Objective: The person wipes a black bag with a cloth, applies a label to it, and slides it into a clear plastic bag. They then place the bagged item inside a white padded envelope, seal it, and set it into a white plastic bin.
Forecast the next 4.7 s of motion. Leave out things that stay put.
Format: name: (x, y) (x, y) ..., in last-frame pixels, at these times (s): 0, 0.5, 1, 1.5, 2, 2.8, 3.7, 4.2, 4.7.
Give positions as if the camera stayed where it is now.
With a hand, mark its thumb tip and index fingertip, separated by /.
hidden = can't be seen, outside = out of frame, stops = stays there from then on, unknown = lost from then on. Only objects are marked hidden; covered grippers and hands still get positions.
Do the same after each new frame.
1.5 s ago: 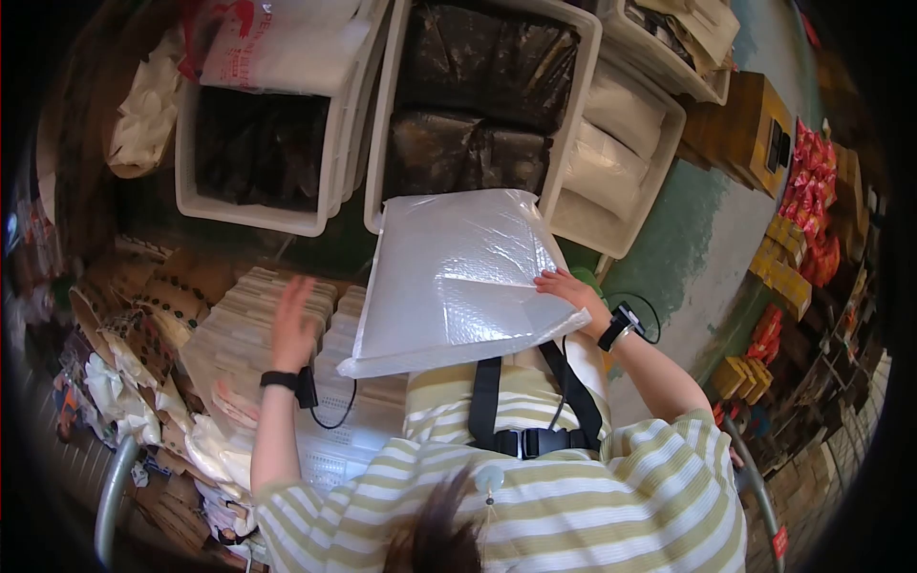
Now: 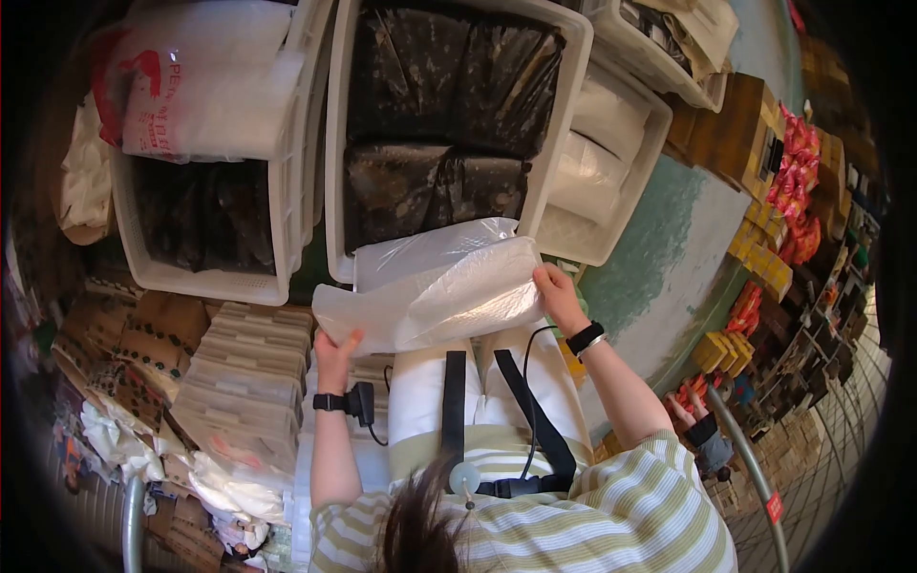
white padded envelope: (434, 291) (440, 287) (439, 280) (439, 282) (436, 281) (441, 283) (621, 278) (606, 185) (615, 178)
left hand: (356, 329)/(347, 316) (327, 301)/(326, 293) (336, 264)/(335, 268) (352, 273)/(345, 279) (364, 254)/(350, 248) (373, 252)/(377, 279) (565, 255)/(552, 260) (575, 139)/(557, 150) (600, 198)/(600, 171)
right hand: (535, 271)/(529, 280) (541, 251)/(535, 244) (534, 231)/(540, 237) (526, 243)/(531, 247) (448, 254)/(443, 231) (498, 232)/(493, 254) (673, 271)/(654, 268) (650, 191)/(633, 190) (615, 210)/(625, 185)

